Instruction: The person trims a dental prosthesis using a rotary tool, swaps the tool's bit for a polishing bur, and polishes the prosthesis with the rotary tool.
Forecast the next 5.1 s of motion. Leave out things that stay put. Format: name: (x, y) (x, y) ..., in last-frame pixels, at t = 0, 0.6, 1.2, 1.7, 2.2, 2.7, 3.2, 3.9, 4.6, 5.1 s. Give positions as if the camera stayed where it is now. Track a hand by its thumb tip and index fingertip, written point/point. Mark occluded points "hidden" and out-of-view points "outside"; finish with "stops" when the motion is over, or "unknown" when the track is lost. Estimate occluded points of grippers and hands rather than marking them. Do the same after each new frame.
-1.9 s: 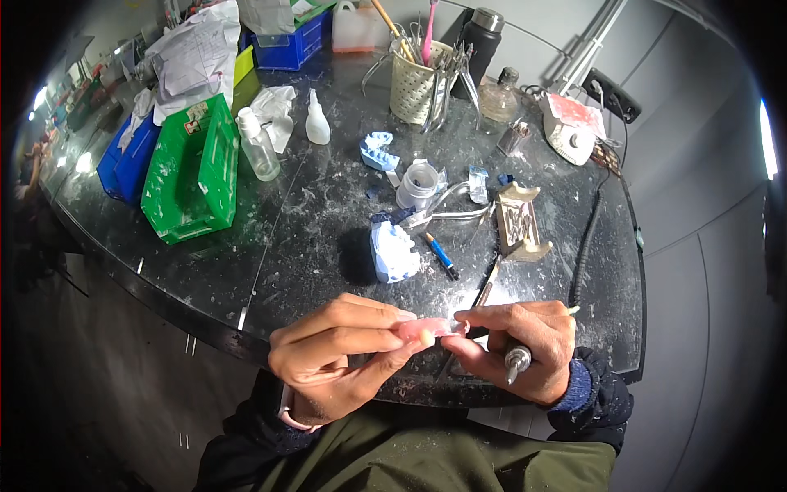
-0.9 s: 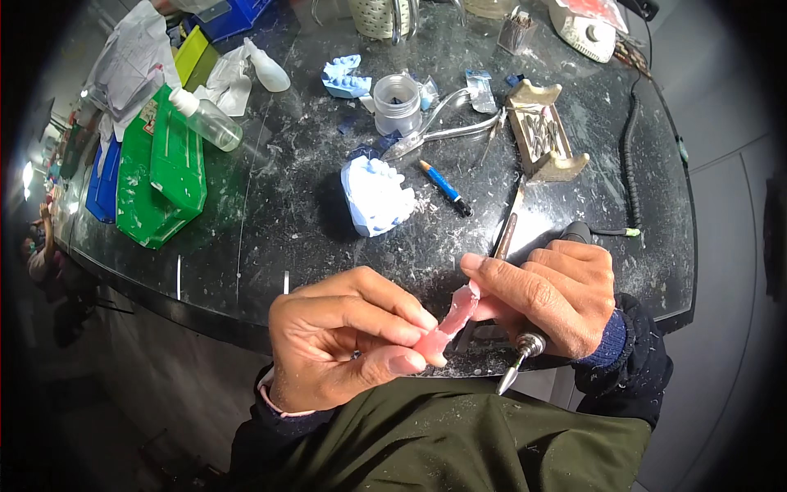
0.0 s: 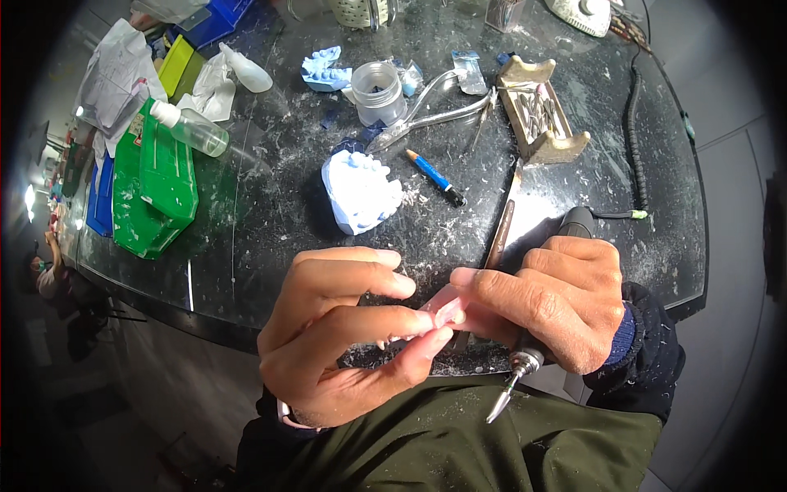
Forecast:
pink partial denture: (440, 312) (431, 321) (414, 335) (399, 327) (396, 306) (397, 304) (406, 299) (409, 304) stops
rotary handpiece with metal bur: (534, 344) (528, 353) (531, 347) (542, 363) (518, 313) (512, 317) (516, 311) (518, 316) (517, 319) (517, 322)
left hand: (434, 321)/(427, 311) (450, 338)/(427, 324) (305, 355)/(311, 201) (408, 344)/(426, 335) (390, 333)/(420, 332) (390, 334)/(420, 326) (392, 329)/(420, 319) (403, 330)/(416, 323) (397, 332)/(423, 330) (398, 335)/(425, 322)
right hand: (467, 308)/(474, 265) (463, 313)/(464, 276) (450, 322)/(467, 281) (459, 377)/(486, 304) (447, 388)/(523, 301) (447, 385)/(520, 303) (448, 386)/(525, 300) (454, 390)/(536, 304) (451, 390)/(538, 307) (453, 388)/(541, 309)

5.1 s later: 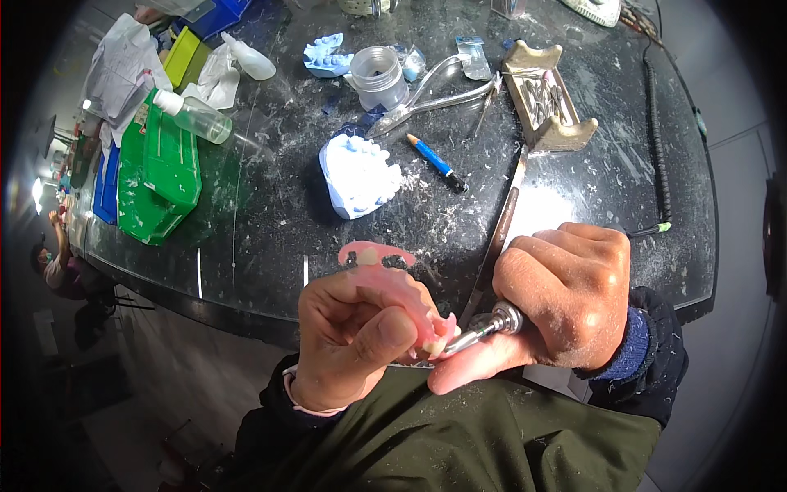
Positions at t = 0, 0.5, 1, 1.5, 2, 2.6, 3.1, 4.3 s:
pink partial denture: (401, 293) (404, 293) (403, 295) (401, 292) (368, 333) (395, 338) (403, 347) (447, 332)
rotary handpiece with metal bur: (516, 315) (516, 314) (524, 311) (517, 311) (537, 367) (550, 388) (545, 385) (544, 373)
left hand: (386, 322)/(419, 311) (386, 327)/(418, 313) (386, 327)/(419, 320) (388, 322)/(418, 324) (398, 352)/(388, 331) (431, 357)/(410, 325) (397, 412)/(416, 314) (426, 379)/(412, 356)
right hand: (448, 381)/(542, 302) (447, 378)/(544, 302) (447, 380)/(548, 296) (440, 364)/(544, 295) (499, 332)/(485, 294) (469, 365)/(478, 296) (458, 340)/(472, 289) (504, 341)/(477, 296)

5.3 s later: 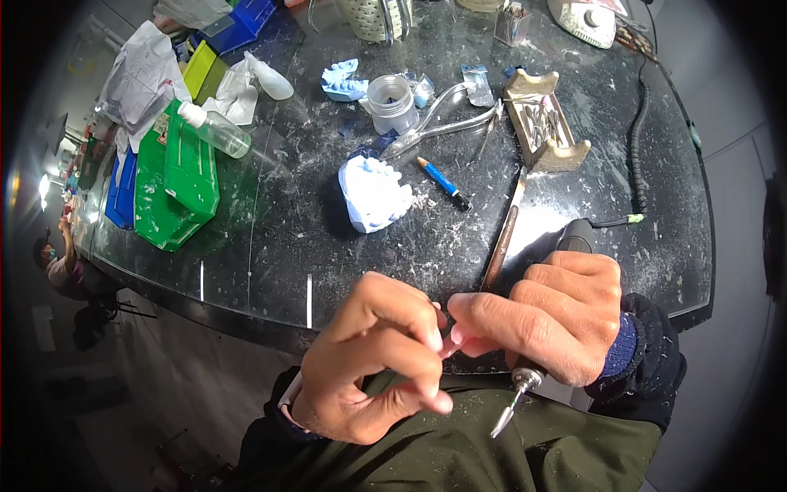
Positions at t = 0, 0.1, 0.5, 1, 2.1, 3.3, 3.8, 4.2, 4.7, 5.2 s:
pink partial denture: (450, 343) (450, 344) (467, 359) (406, 362) (373, 365) (389, 340) (392, 342) (395, 343) (408, 311) (391, 347)
rotary handpiece with metal bur: (534, 364) (541, 363) (559, 369) (537, 340) (520, 349) (510, 324) (512, 325) (511, 329) (545, 383) (512, 331)
left hand: (453, 389)/(430, 377) (428, 424)/(419, 396) (428, 399)/(428, 359) (448, 388)/(441, 379) (451, 357)/(437, 361) (450, 322)/(425, 328) (457, 320)/(426, 337) (462, 311)/(405, 333) (433, 335)/(369, 303) (439, 345)/(405, 320)
right hand: (476, 334)/(472, 296) (477, 329)/(474, 291) (483, 340)/(481, 302) (468, 387)/(520, 302) (452, 396)/(525, 321) (444, 381)/(525, 310) (447, 383)/(525, 314) (448, 381)/(527, 316) (453, 352)/(470, 304) (442, 377)/(512, 311)

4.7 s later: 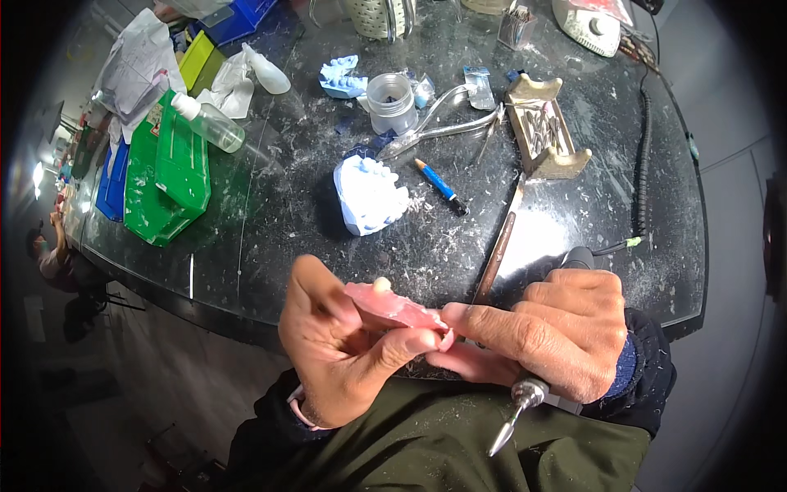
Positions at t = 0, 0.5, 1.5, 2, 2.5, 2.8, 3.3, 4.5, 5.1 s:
pink partial denture: (400, 311) (382, 347) (383, 344) (387, 331) (389, 330) (392, 328) (393, 322) (433, 346) (411, 384)
rotary handpiece with metal bur: (535, 384) (502, 333) (489, 334) (501, 326) (492, 336) (491, 340) (493, 338) (522, 368) (525, 380)
left hand: (425, 336)/(361, 303) (430, 346)/(396, 321) (432, 332)/(394, 317) (430, 338)/(389, 311) (425, 332)/(386, 314) (422, 334)/(387, 310) (424, 333)/(382, 304) (433, 347)/(426, 326) (424, 333)/(413, 341)
right hand: (443, 353)/(462, 305) (433, 378)/(502, 313) (430, 362)/(521, 315) (435, 380)/(518, 305) (433, 377)/(524, 314) (432, 380)/(525, 316) (435, 366)/(537, 318) (463, 335)/(446, 295) (481, 325)/(445, 317)

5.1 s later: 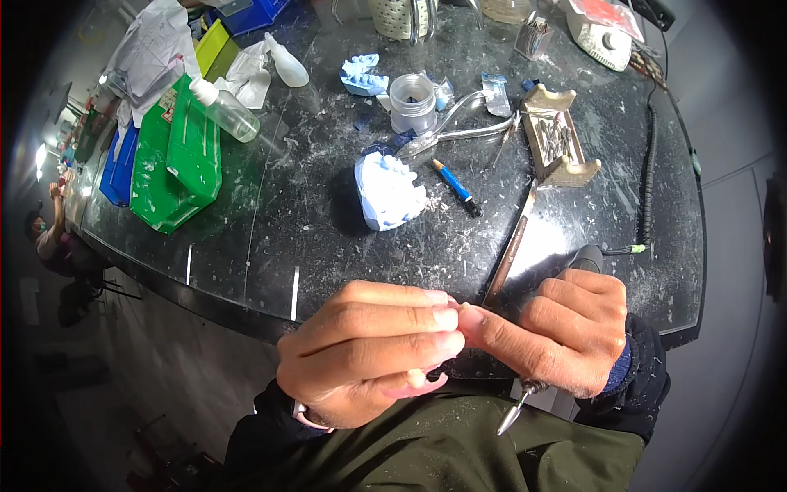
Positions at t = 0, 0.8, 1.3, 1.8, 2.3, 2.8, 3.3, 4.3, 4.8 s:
pink partial denture: (430, 379) (475, 353) (482, 360) (478, 360) (479, 351) (479, 350) (449, 332) (456, 327) (452, 322)
rotary handpiece with metal bur: (539, 378) (544, 380) (549, 383) (546, 377) (553, 377) (555, 375) stops
left hand: (444, 330)/(438, 336) (431, 367)/(436, 345) (443, 363)/(419, 344) (441, 358)/(416, 346) (423, 352)/(422, 342) (466, 354)/(460, 309) (451, 355)/(435, 311) (452, 381)/(412, 324) (448, 379)/(401, 326)
right hand: (498, 325)/(467, 314) (492, 329)/(489, 310) (494, 332)/(485, 313) (492, 334)/(487, 303) (484, 344)/(495, 314) (486, 347)/(495, 316) (457, 375)/(494, 305) (468, 369)/(498, 281) (464, 357)/(496, 280)

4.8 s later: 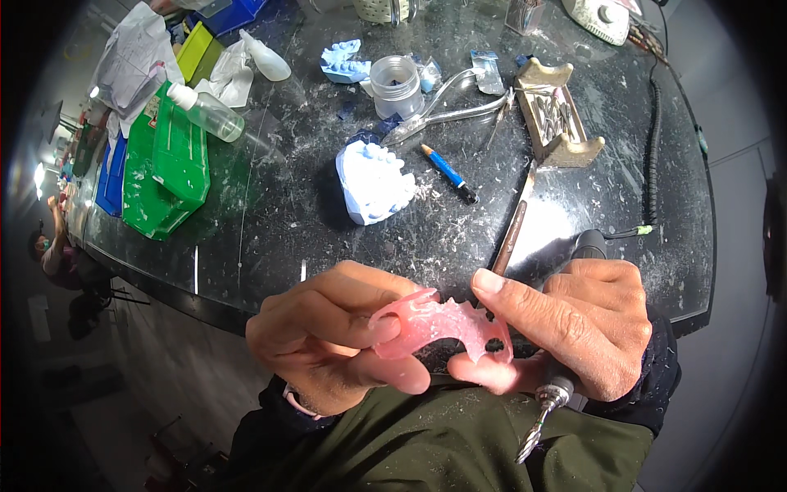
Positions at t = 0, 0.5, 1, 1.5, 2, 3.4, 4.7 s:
pink partial denture: (440, 326) (434, 341) (428, 355) (435, 335) (473, 352) (518, 391) (358, 282)
rotary handpiece with metal bur: (559, 381) (550, 375) (548, 383) (550, 381) (567, 391) (555, 380) outside
left hand: (436, 389)/(382, 333) (457, 400)/(377, 363) (436, 409)/(351, 362) (425, 344)/(391, 326) (422, 342)/(385, 329) (475, 426)/(465, 399) (472, 420)/(493, 361)
right hand: (458, 360)/(486, 279) (465, 340)/(482, 272) (476, 327)/(478, 273) (483, 340)/(476, 282) (474, 343)/(493, 294) (479, 366)/(547, 327) unknown

